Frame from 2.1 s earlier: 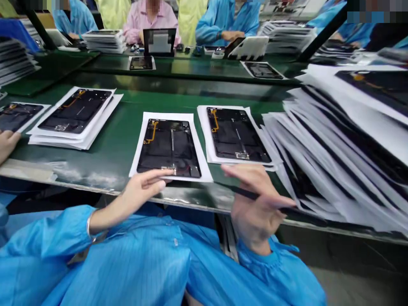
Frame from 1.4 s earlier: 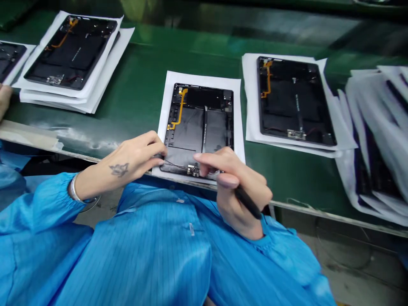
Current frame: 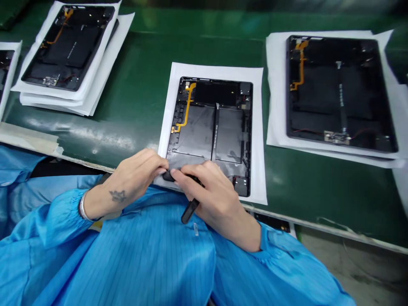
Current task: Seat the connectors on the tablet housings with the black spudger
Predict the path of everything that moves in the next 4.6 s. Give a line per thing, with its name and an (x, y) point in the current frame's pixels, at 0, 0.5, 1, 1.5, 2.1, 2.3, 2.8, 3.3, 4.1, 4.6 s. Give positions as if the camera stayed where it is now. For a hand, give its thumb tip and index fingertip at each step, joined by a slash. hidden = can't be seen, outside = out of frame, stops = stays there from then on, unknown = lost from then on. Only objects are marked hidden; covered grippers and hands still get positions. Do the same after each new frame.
black spudger: (191, 208) (181, 206) (190, 210) hidden hidden hidden hidden hidden hidden (202, 233)
left hand: (162, 168)/(165, 172) (156, 174)/(165, 171) (152, 186)/(168, 176) (165, 180)/(176, 156) (166, 179)/(175, 158) (165, 175)/(175, 158) (166, 177)/(175, 158) (166, 178)/(175, 157) (162, 179)/(171, 158) (160, 180)/(169, 172)
right hand: (184, 179)/(171, 174) (181, 181)/(168, 174) (169, 212)/(170, 167) (191, 177)/(170, 168) (177, 177)/(171, 171) (171, 182)/(172, 180) (170, 183)/(173, 179) (185, 178)/(173, 169) (187, 178)/(174, 163) (180, 198)/(173, 189)

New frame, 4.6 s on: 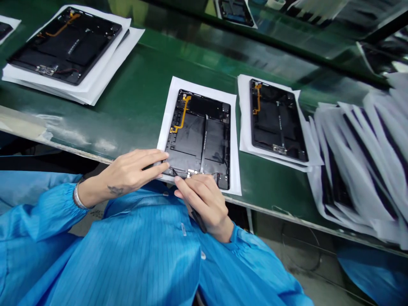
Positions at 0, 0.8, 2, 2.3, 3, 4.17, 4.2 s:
black spudger: (198, 218) hidden (205, 180) (223, 187) (221, 213) (179, 187) (181, 186)
left hand: (159, 174)/(167, 166) (170, 187)/(177, 166) (163, 180)/(171, 170) (159, 173)/(168, 168) (172, 177)/(180, 171) (174, 110)/(166, 102) (175, 109)/(167, 102)
right hand: (176, 191)/(173, 180) (194, 183)/(188, 174) (180, 172)/(171, 172) (195, 176)/(188, 176) (194, 191)/(187, 186) (195, 177)/(183, 182) (195, 176)/(183, 181)

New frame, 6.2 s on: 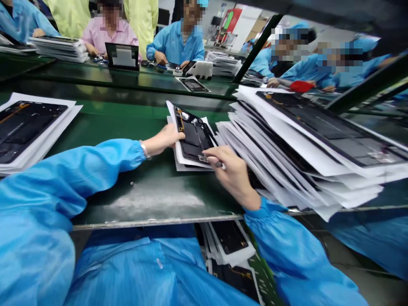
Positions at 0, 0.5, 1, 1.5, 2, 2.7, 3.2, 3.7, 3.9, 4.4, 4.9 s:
black spudger: hidden hidden (150, 241) (135, 226) (133, 222) (135, 218) (125, 234) (123, 235) (124, 235) hidden hidden
black tablet housing on white sheet: (194, 135) (148, 169) stops
left hand: (191, 137)/(191, 131) (121, 177)/(123, 161) (116, 209)/(121, 205) (117, 203)/(120, 206) (115, 203)/(116, 199) (116, 201)/(117, 203) (112, 205)/(113, 205) (102, 215)/(113, 202) (101, 218)/(115, 204) (114, 215)/(119, 189) (116, 212)/(122, 190)

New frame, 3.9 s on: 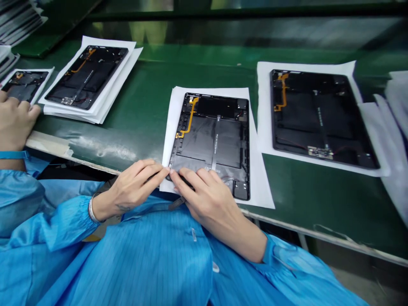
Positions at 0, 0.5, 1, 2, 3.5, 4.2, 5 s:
black spudger: (177, 203) hidden hidden hidden (206, 181) (227, 196) (278, 255)
left hand: (157, 180)/(171, 171) (168, 180)/(175, 157) (171, 179)/(178, 159) (171, 177)/(179, 158) (170, 181)/(183, 172) (162, 178)/(174, 174) (175, 194)/(179, 188)
right hand: (177, 185)/(172, 172) (197, 175)/(175, 162) (186, 178)/(174, 170) (176, 180)/(177, 179) (186, 174)/(177, 177) (197, 182)/(189, 183) (224, 213)/(217, 206)

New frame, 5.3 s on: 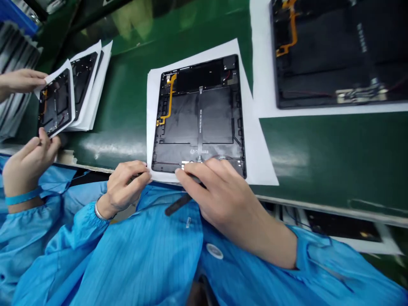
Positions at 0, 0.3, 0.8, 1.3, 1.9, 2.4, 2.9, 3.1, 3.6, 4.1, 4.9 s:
black spudger: (179, 204) (170, 198) (168, 200) (169, 200) (161, 192) (304, 123) (276, 132) (240, 151) (170, 207) (217, 243) (176, 188)
black tablet housing on white sheet: (198, 119) (198, 119) (198, 119) (198, 119) (146, 99) (106, 96) (73, 93) stops
black tablet housing on white sheet: (347, 47) (347, 47) (347, 47) (347, 47) (347, 47) (336, 37) (334, 43) (303, 61) (212, 126) (210, 123) (210, 123)
left hand: (147, 176)/(151, 177) (145, 176)/(152, 180) (140, 175)/(147, 167) (142, 185)/(151, 176) (106, 90)/(110, 94) unknown
right hand: (193, 181)/(177, 182) (187, 174)/(180, 185) (178, 176)/(176, 188) (177, 176)/(176, 188) (160, 172)/(147, 167) (318, 111)/(277, 111) (325, 106)/(292, 117) (285, 120)/(260, 133) (171, 182)/(174, 183) (179, 208)/(170, 176) (175, 167)/(166, 174)

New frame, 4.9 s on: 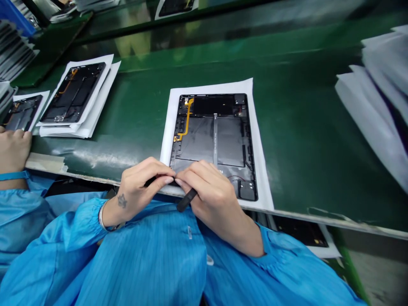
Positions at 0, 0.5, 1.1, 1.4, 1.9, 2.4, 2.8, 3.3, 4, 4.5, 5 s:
black spudger: (187, 200) (181, 214) (177, 212) (180, 211) hidden hidden hidden hidden hidden (232, 228) (211, 242)
left hand: (171, 176)/(174, 177) (166, 178)/(168, 178) (156, 183)/(169, 175) (161, 188)/(170, 179) (169, 184)/(178, 159) (171, 185)/(179, 163) (170, 183)/(180, 164) (172, 184)/(180, 165) (173, 183)/(180, 163) (157, 182)/(169, 170) (161, 181)/(173, 174)
right hand: (186, 178)/(176, 186) (181, 187)/(174, 178) (181, 187)/(174, 181) (170, 205)/(172, 176) (192, 181)/(175, 171) (194, 182)/(172, 171) (193, 181)/(176, 173) (181, 184)/(177, 179) (178, 186)/(177, 181) (203, 213)/(188, 178) (186, 205)/(180, 195)

